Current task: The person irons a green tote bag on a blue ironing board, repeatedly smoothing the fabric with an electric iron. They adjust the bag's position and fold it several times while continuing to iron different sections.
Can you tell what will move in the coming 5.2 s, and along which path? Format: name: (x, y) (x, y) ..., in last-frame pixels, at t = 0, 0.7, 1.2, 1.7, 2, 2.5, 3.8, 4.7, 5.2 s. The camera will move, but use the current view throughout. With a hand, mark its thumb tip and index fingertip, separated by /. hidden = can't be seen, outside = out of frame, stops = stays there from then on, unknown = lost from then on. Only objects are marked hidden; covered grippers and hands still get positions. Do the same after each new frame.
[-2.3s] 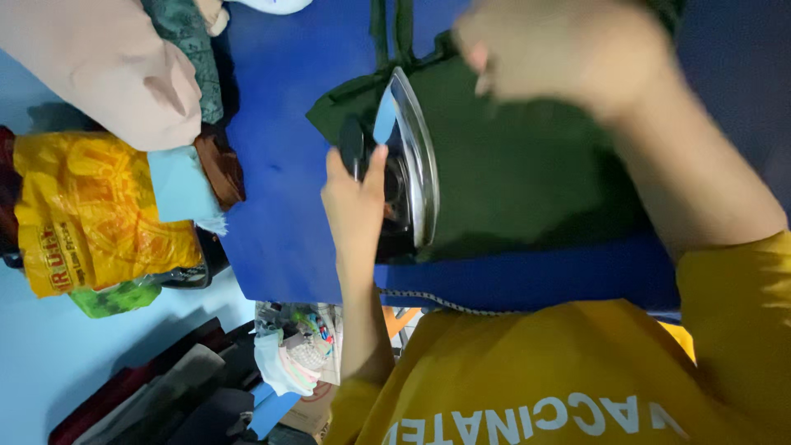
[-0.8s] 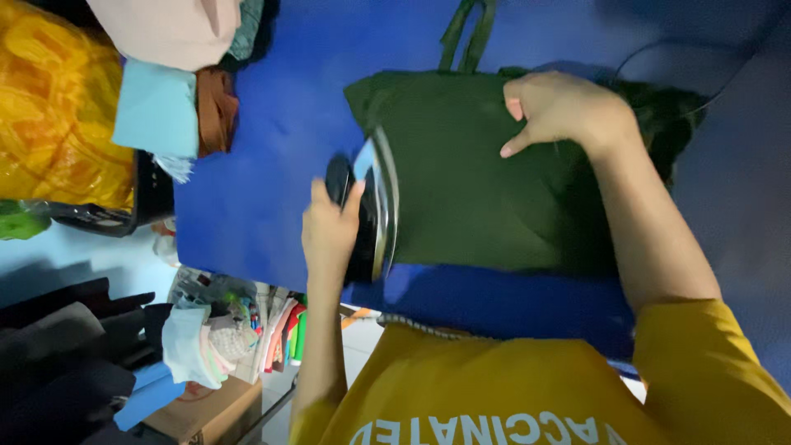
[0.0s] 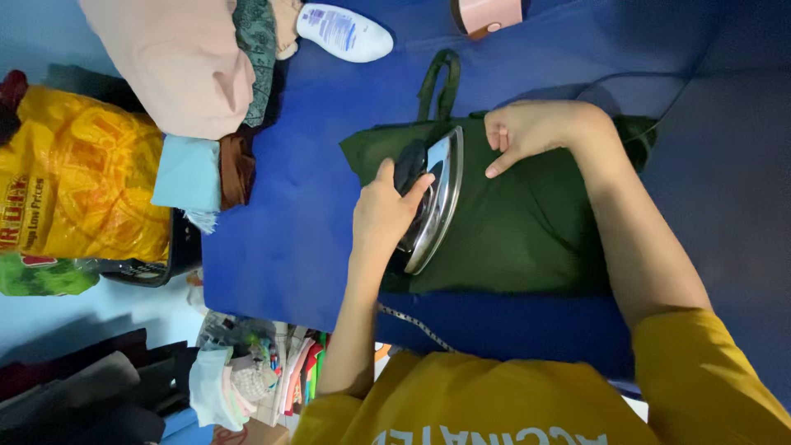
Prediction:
black and chrome electric iron: (426, 204) (361, 283) (373, 193) (355, 241) (362, 267) (365, 266) (558, 219) (637, 284) (612, 224)
dark green tote bag: (507, 204) (507, 204) (507, 204) (507, 204) (507, 204) (488, 195) (469, 198) stops
left hand: (433, 175)/(388, 161) (350, 256)/(336, 263) (364, 158)/(330, 162) (340, 206)/(320, 217) (348, 242)/(331, 250) (355, 236)/(343, 243) (505, 108)/(507, 76) (511, 120)/(514, 100) (514, 123)/(516, 105)
right hand: (492, 175)/(504, 148) (489, 171)/(498, 142) (486, 182)/(460, 121) (486, 181)/(461, 120) (583, 93)/(564, 74) (725, 130)/(726, 111) (554, 172)/(595, 129) (643, 256)/(699, 211) (650, 189)/(712, 142)

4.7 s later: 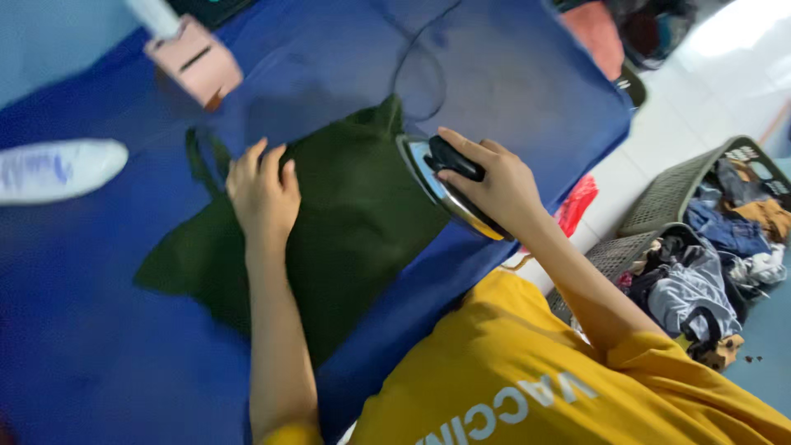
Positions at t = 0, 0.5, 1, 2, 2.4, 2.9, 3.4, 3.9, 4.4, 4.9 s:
black and chrome electric iron: (457, 183) (416, 165) (455, 170) (471, 188) stops
dark green tote bag: (309, 229) (309, 229) (309, 229) (309, 229) (314, 231) (344, 237) (328, 238) (265, 175) (292, 226) (270, 205)
left hand: (288, 163)/(278, 149) (293, 164)/(283, 151) (294, 162)/(285, 150) (305, 161)/(275, 154) (325, 172)/(280, 168) (336, 194)/(331, 176) (209, 239)/(213, 202) (252, 254)/(207, 242) (311, 265)/(277, 259) (202, 222)/(170, 229)
right hand: (443, 172)/(443, 126) (411, 136)/(414, 89) (445, 144)/(449, 99) (460, 158)/(466, 127) (414, 235)/(401, 233) (402, 210)/(381, 221) (340, 145)/(317, 127) (338, 173)/(315, 134) (369, 209)/(362, 192) (303, 151)/(304, 143)

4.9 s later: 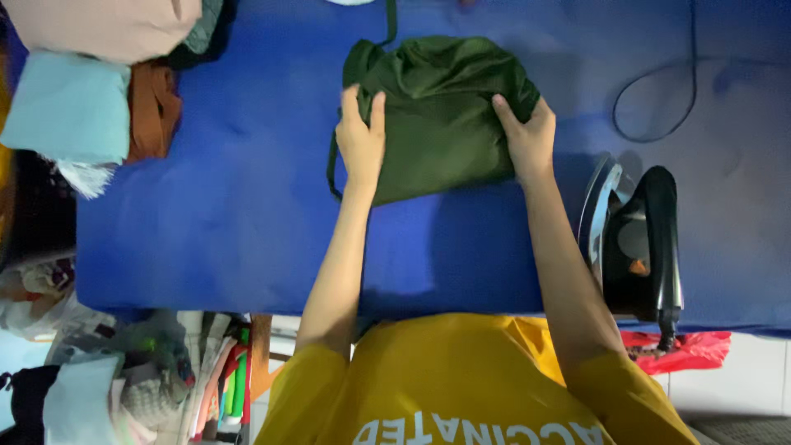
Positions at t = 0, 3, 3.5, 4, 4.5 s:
left hand: (379, 90)/(357, 77) (416, 93)/(408, 73) (417, 90)/(409, 72) (416, 85)/(409, 69) (415, 74)/(409, 54)

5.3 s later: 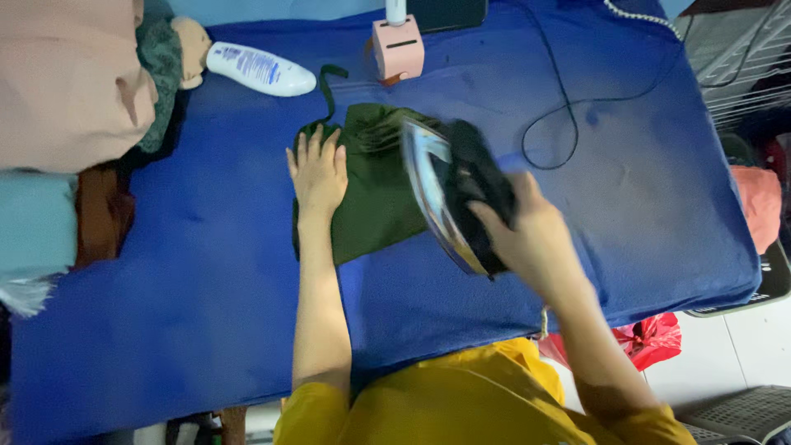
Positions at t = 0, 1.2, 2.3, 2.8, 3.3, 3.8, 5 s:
black and chrome electric iron: (455, 195) (428, 176) (462, 156) (505, 180) (500, 177) hidden (516, 179)
dark green tote bag: (377, 185) (377, 185) (377, 185) (377, 185) (382, 181) (427, 221) (391, 186)
left hand: (341, 147)/(335, 130) (333, 149)/(331, 138) (324, 146)/(324, 135) (419, 206)/(398, 146) (413, 221)/(412, 176) (308, 170)/(338, 160) (365, 105)/(370, 97)
right hand: (477, 210)/(504, 182) (444, 168)/(434, 120) (485, 146)/(488, 94) (523, 176)/(525, 131) (517, 168)/(520, 127) (512, 173)/(516, 131) (439, 258)/(457, 248)

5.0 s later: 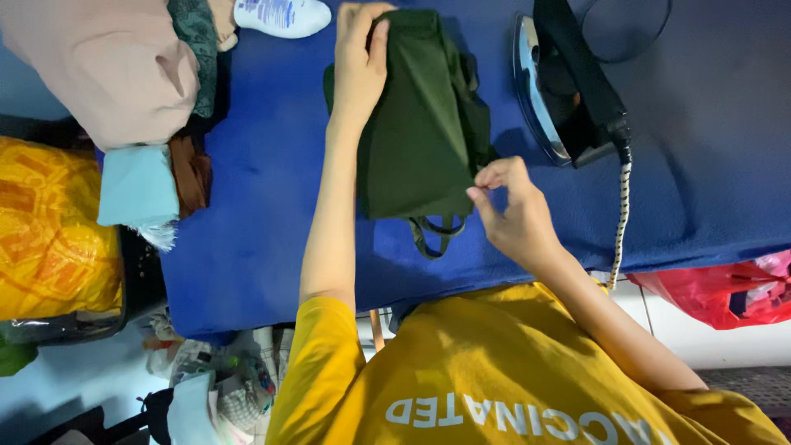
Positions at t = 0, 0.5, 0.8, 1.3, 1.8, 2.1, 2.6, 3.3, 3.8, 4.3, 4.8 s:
black and chrome electric iron: (566, 87) (566, 87) (559, 83) (571, 80) (458, 111) (466, 100) (487, 99) (538, 139) (420, 116) (423, 116) (400, 153)
left hand: (384, 27)/(387, 15) (394, 33)/(393, 13) (348, 66)/(350, 55) (351, 61)/(362, 52) (364, 60)/(362, 55) (357, 58)/(358, 58) (359, 59)/(361, 59) (368, 53)/(367, 53) (332, 60)/(352, 56) (410, 75)/(371, 58) (388, 146)/(345, 115)
right hand: (475, 191)/(492, 178) (517, 169)/(511, 147) (569, 66)/(605, 12) (594, 67)/outside (471, 102)/(459, 46) (489, 94)/(478, 35) (507, 89)/(502, 32) (555, 135)/(567, 69) (429, 102)/(432, 43) (424, 18)/outside (403, 36)/(400, 23)

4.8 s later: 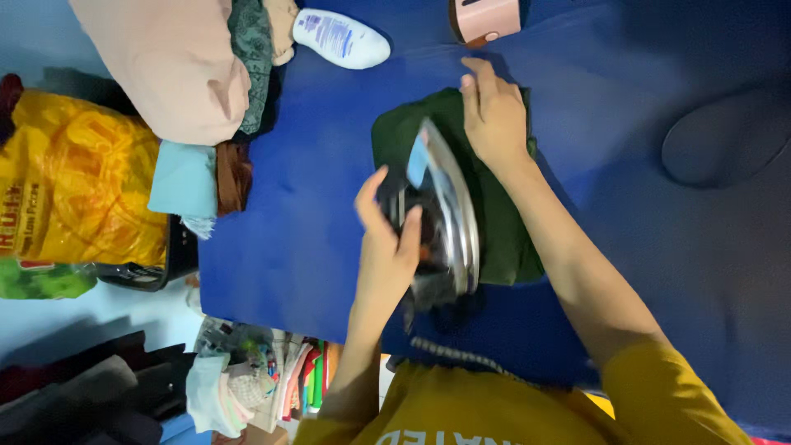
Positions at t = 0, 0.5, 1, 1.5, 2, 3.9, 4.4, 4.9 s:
black and chrome electric iron: (430, 216) (386, 228) (366, 171) (360, 163) (358, 275) (400, 237) (444, 199) (402, 295)
left hand: (418, 211)/(381, 171) (365, 219)/(330, 196) (343, 149)/(315, 120) (339, 141)/(322, 116) (344, 256)/(333, 244) (403, 223)/(375, 216) (457, 188)/(427, 166) (398, 295)/(375, 288)
right hand: (464, 80)/(466, 61) (434, 123)/(445, 92) (442, 124)/(448, 104) (442, 113)/(448, 96) (446, 100)/(448, 86) unknown

